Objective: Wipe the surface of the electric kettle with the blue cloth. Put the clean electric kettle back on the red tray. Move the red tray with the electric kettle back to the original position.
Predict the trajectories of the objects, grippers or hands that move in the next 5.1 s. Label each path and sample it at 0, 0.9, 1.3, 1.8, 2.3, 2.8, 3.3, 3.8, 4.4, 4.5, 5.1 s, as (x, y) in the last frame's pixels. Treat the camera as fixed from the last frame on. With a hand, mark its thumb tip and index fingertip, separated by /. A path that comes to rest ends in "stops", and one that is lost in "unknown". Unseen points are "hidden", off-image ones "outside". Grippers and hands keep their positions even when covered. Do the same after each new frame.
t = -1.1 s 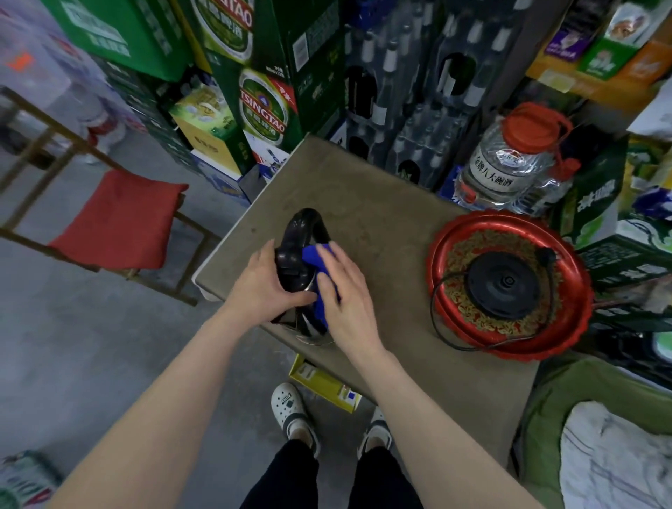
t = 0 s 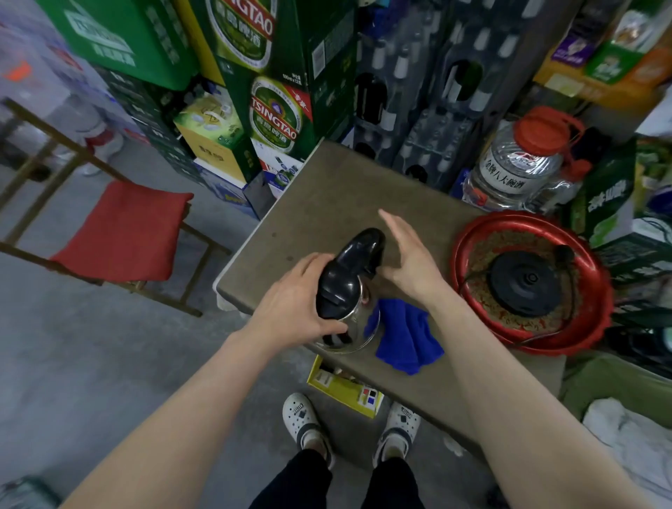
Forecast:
steel electric kettle with black lid and handle: (346, 294) (572, 255) (570, 255) (565, 260) (562, 265) (556, 255) (523, 258) (521, 256) (426, 231) (381, 230) (57, 196)
round red tray: (530, 282) (530, 282) (530, 282) (530, 282) (530, 282) (530, 282) (525, 285) (517, 293) (427, 297) (382, 298) (65, 273)
black kettle base with power cord: (524, 283) (524, 283) (524, 283) (524, 283) (524, 283) (524, 283) (524, 283) (514, 306) (428, 315) (382, 318) (64, 291)
left hand: (349, 329)/(335, 256) (542, 282)/(531, 237) (547, 284)/(537, 238) (552, 301)/(532, 249) (545, 308)/(530, 255) (547, 282)/(533, 234) (464, 257)/(450, 248) (449, 268)/(445, 250) (328, 281)/(324, 265) (280, 287)/(274, 272) outside
right hand: (379, 274)/(377, 221) (642, 291)/outside (638, 291)/(663, 275) (646, 291)/(661, 275) (640, 299)/(655, 284) (618, 326)/(619, 295) (586, 305)/(596, 297) (605, 306)/(601, 290) (528, 287)/(527, 264) (485, 283)/(483, 263) (156, 221)/(159, 207)

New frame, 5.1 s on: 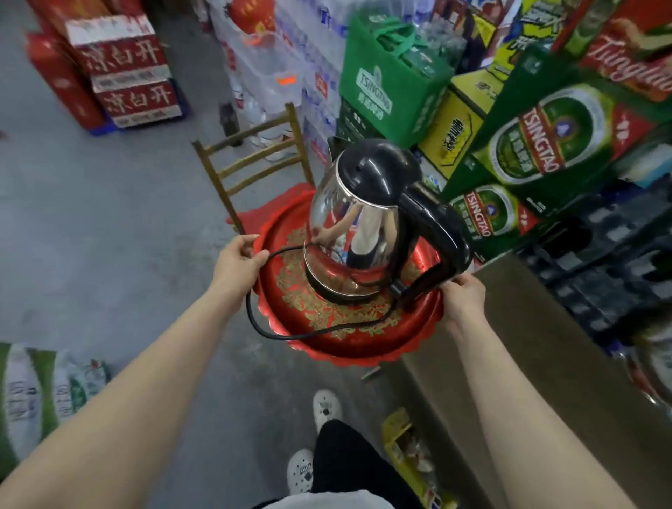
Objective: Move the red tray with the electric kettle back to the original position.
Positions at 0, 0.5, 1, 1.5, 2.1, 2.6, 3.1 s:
steel electric kettle with black lid and handle: (364, 218) (235, 125) (132, 61) (93, 13) outside outside (106, 24)
round red tray: (350, 277) (237, 171) (135, 98) (104, 40) outside outside (101, 23)
black kettle base with power cord: (344, 290) (237, 178) (132, 104) (100, 43) outside hidden hidden
left hand: (265, 250)/(260, 239) (160, 168)/(155, 161) (60, 91)/(58, 88) (40, 33)/(38, 34) outside outside (67, 16)/(66, 15)
right hand: (432, 277)/(434, 266) (300, 152)/(301, 142) (187, 80)/(190, 75) (146, 19)/(148, 13) outside outside (132, 21)/(141, 23)

